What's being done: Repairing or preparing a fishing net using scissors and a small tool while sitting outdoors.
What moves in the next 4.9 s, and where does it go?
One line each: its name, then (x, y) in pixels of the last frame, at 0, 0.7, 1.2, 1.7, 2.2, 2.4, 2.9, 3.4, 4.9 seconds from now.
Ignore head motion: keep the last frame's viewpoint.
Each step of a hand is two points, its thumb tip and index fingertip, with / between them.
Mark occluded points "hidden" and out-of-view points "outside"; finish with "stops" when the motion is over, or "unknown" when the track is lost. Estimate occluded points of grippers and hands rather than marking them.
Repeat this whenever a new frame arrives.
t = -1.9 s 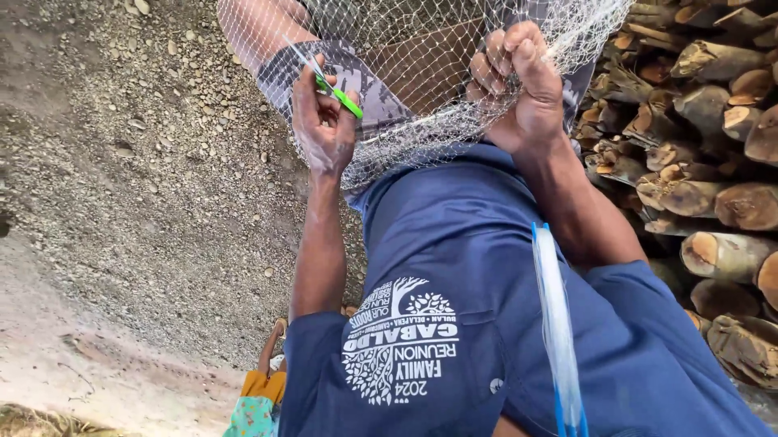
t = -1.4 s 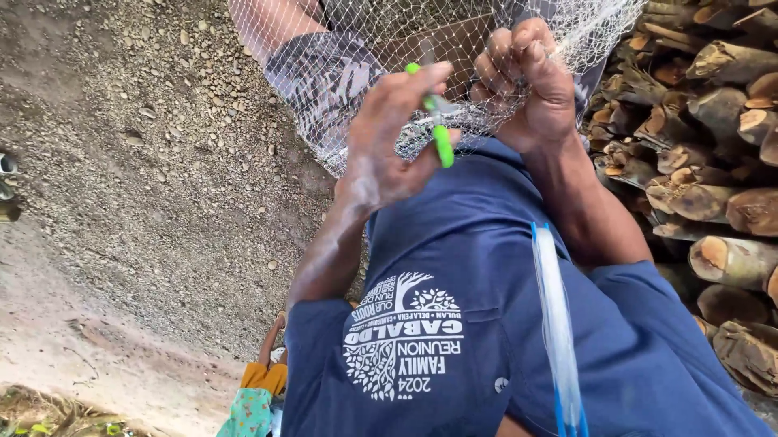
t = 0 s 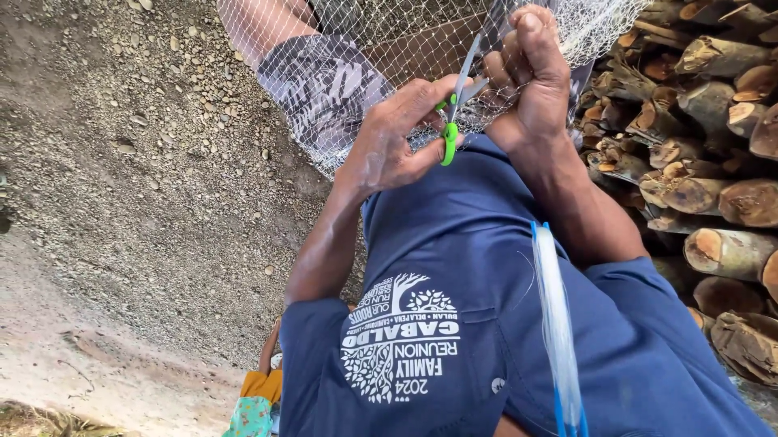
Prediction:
green-handled scissors: (456, 104) (459, 108) (460, 113) (462, 110) (478, 124) (472, 120) (468, 118) (466, 117) (427, 99)
white fishing net: (425, 55) (434, 55) (433, 55) (434, 54) (447, 57) (442, 57) (439, 63) (436, 64) (457, 74)
left hand: (457, 139)/(462, 78) (461, 147)/(464, 86) (463, 148)/(466, 85) (459, 145)/(467, 85) (470, 173)/(490, 137) (469, 166)/(487, 130) (464, 162)/(482, 131) (466, 157)/(480, 133) (413, 119)/(424, 75)
right hand: (528, 26)/(526, 27) (534, 27)/(534, 36) (515, 40)/(511, 40) (527, 35)/(529, 37) (532, 47)/(527, 44) (515, 50)/(520, 46) (510, 54)/(513, 51) (507, 57)/(514, 54) (506, 72)/(501, 56)

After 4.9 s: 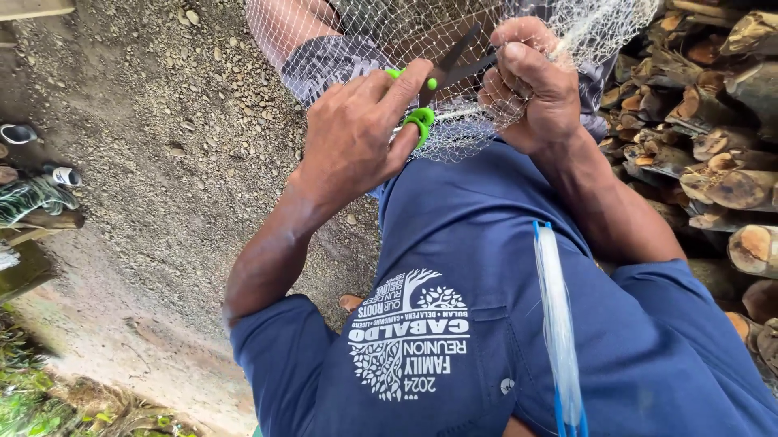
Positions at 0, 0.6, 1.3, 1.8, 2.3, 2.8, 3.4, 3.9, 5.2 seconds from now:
green-handled scissors: (433, 87) (415, 103) (408, 103) (404, 102) (402, 96) (400, 98) (399, 98) (401, 101) (400, 107)
white fishing net: (459, 58) (472, 52) (466, 52) (452, 50) (441, 46) (438, 49) (441, 45) (444, 44) (423, 60)
left hand: (420, 109)/(427, 63) (402, 111)/(403, 72) (400, 110)/(389, 76) (395, 107)/(384, 72) (392, 104)/(380, 70) (392, 107)/(378, 75) (390, 110)/(380, 77) (385, 111)/(384, 81) (393, 113)/(381, 85)
right hand: (510, 54)/(503, 38) (481, 89)/(473, 72) (460, 93)/(458, 73) (455, 95)/(445, 73) (452, 88)/(442, 57) (444, 95)/(440, 61) (451, 89)/(446, 49) (446, 95)/(442, 53) (446, 113)/(434, 78)

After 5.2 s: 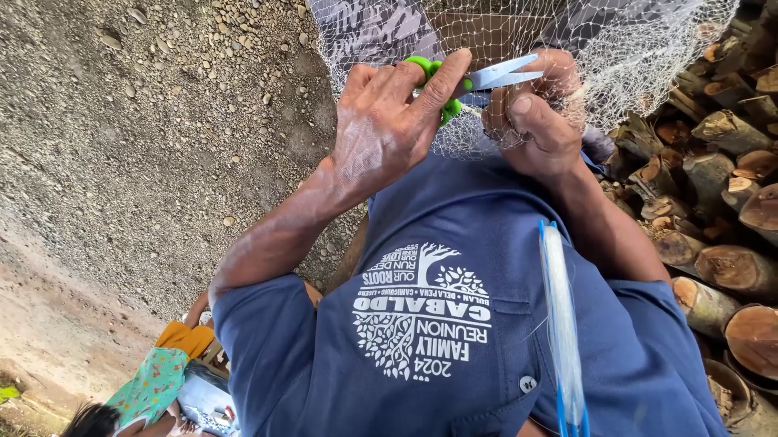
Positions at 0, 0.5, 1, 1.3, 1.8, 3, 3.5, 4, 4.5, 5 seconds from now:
green-handled scissors: (464, 84) (464, 86) (463, 87) (466, 87) (481, 97) (515, 177) (496, 95) (498, 66) (536, 72) (536, 72)
white fishing net: (523, 46) (522, 47) (521, 46) (535, 48) (524, 55) (487, 78) (499, 65) (511, 53) (501, 68) (509, 56)
blue netting needle with white line: (562, 330) (562, 330) (562, 330) (562, 330) (562, 330) (562, 330) (562, 330) (562, 330) (562, 330) (580, 363)
left hand: (447, 88)/(466, 52) (442, 92)/(464, 57) (443, 95)/(463, 55) (448, 101)/(466, 56) (454, 120)/(480, 70) (474, 182)/(484, 154) (482, 95)/(472, 86) (507, 79)/(506, 81) (515, 177)/(526, 165) (724, 354)/(744, 356)
right hand: (515, 106)/(528, 67) (515, 103)/(523, 71) (506, 97)/(506, 85) (522, 104)/(533, 70) (538, 101)/(561, 53) (566, 33)/(573, 29) unknown

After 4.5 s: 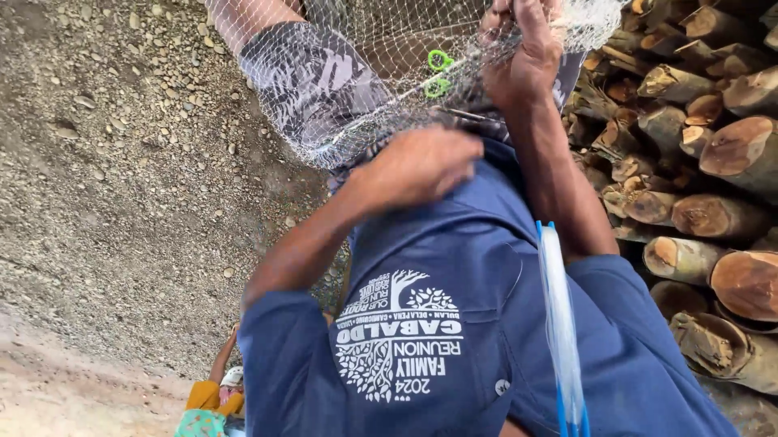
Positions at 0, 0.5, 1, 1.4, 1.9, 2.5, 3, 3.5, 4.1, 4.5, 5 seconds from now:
white fishing net: (425, 67) (418, 62) (433, 39) (426, 56) (420, 62) (422, 64) (426, 63) (438, 61) (458, 70) (409, 49) (424, 66)
blue netting needle with white line: (562, 330) (542, 355) (424, 94) (388, 146) (389, 139) (389, 128) (393, 122) (444, 78) (452, 49) (519, 72) (514, 189)
left hand: (465, 171)/(473, 157) (644, 347)/(666, 344) (446, 94)/(446, 67) (396, 120)/(409, 115) (403, 115)/(411, 108) (404, 105)/(413, 99) (417, 110)/(417, 87) (434, 79)/(429, 68) (459, 54)/(446, 41) (525, 75)/(536, 69) (512, 194)/(525, 188)
right hand: outside (530, 13)/(526, 10) (523, 39)/(519, 34) (503, 36)/(496, 31) (492, 73)/(475, 33) (492, 70)/(487, 72) (492, 78)/(489, 74) (500, 70)/(511, 55) (498, 72)/(511, 58) (475, 85)/(489, 54) (492, 72)/(504, 58)

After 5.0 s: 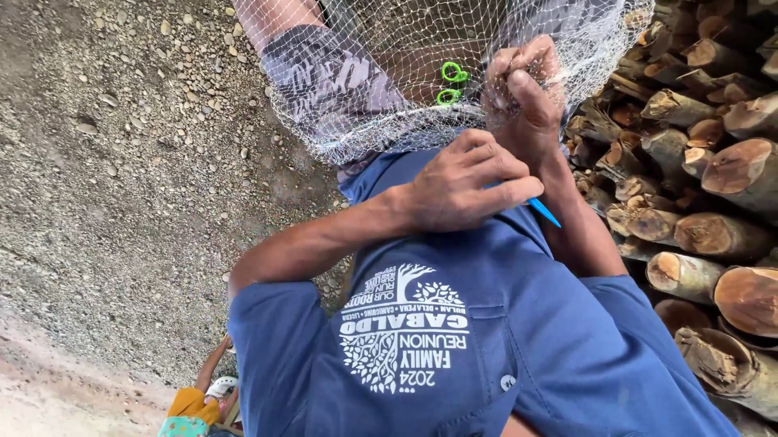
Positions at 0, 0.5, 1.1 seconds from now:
blue netting needle with white line: (523, 197) (422, 100) (434, 66)
left hand: (525, 191)/(539, 185) (452, 97)/(459, 83) (491, 84)/(477, 61)
right hand: (510, 79)/(522, 66) (499, 95)/(520, 68) (494, 95)/(516, 72)

